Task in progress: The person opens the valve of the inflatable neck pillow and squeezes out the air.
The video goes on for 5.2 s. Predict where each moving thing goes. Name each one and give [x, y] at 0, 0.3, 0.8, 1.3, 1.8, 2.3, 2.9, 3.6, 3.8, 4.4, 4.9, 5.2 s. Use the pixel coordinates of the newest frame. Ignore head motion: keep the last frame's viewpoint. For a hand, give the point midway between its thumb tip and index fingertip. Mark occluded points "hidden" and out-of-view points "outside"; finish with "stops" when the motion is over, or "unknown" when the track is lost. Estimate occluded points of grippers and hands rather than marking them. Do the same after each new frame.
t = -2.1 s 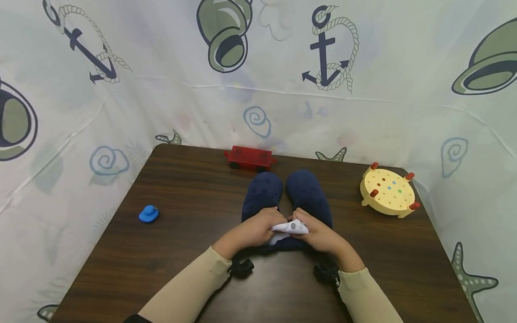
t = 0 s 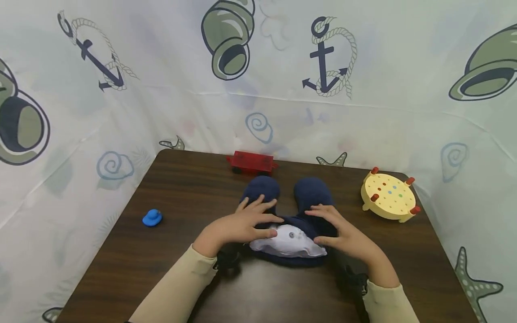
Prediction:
navy inflatable neck pillow: [288, 225] [288, 222] [289, 222] [288, 222] [286, 214] [288, 230] stops
left hand: [273, 230] [270, 227] [271, 227] [271, 230] [271, 219] [275, 232] [267, 211] [267, 216] [266, 217] [268, 218] [274, 223] [274, 223]
right hand: [300, 229] [297, 227] [298, 227] [297, 227] [303, 214] [302, 225] [295, 224] [294, 220] [293, 220] [296, 225] [291, 228] [290, 229]

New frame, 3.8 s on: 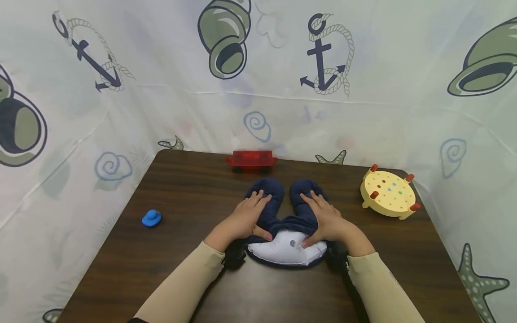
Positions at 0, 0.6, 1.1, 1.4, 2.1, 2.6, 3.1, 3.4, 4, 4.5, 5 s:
right hand: [293, 219] [295, 224] [290, 227] [289, 228] [289, 228] [289, 233] [291, 233] [291, 233] [294, 232] [294, 226] [296, 221]

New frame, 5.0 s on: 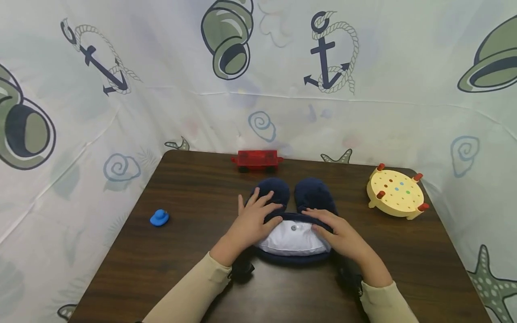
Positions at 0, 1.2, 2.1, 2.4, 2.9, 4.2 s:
left hand: [276, 212] [278, 208] [271, 215] [273, 219] [273, 217] [272, 229]
right hand: [301, 221] [297, 209] [294, 213] [299, 211] [297, 224] [319, 230]

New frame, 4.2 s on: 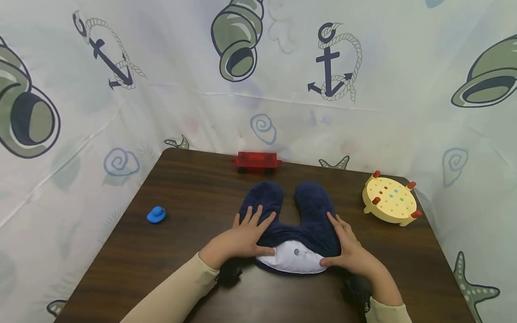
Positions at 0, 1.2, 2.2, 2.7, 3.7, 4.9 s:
left hand: [271, 230] [279, 247] [262, 228] [266, 219] [281, 233] [278, 237]
right hand: [317, 232] [312, 227] [313, 224] [301, 237] stops

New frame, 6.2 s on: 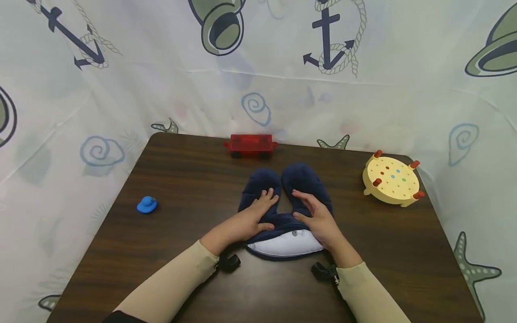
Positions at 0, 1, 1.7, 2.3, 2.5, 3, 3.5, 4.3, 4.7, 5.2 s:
left hand: [270, 210] [260, 212] [262, 211] [263, 210] [263, 207] [272, 226] [265, 222] [270, 214] [262, 207] [263, 210]
right hand: [286, 203] [302, 190] [292, 197] [294, 196] [308, 188] [300, 193] [291, 196] [313, 182] [311, 183] unknown

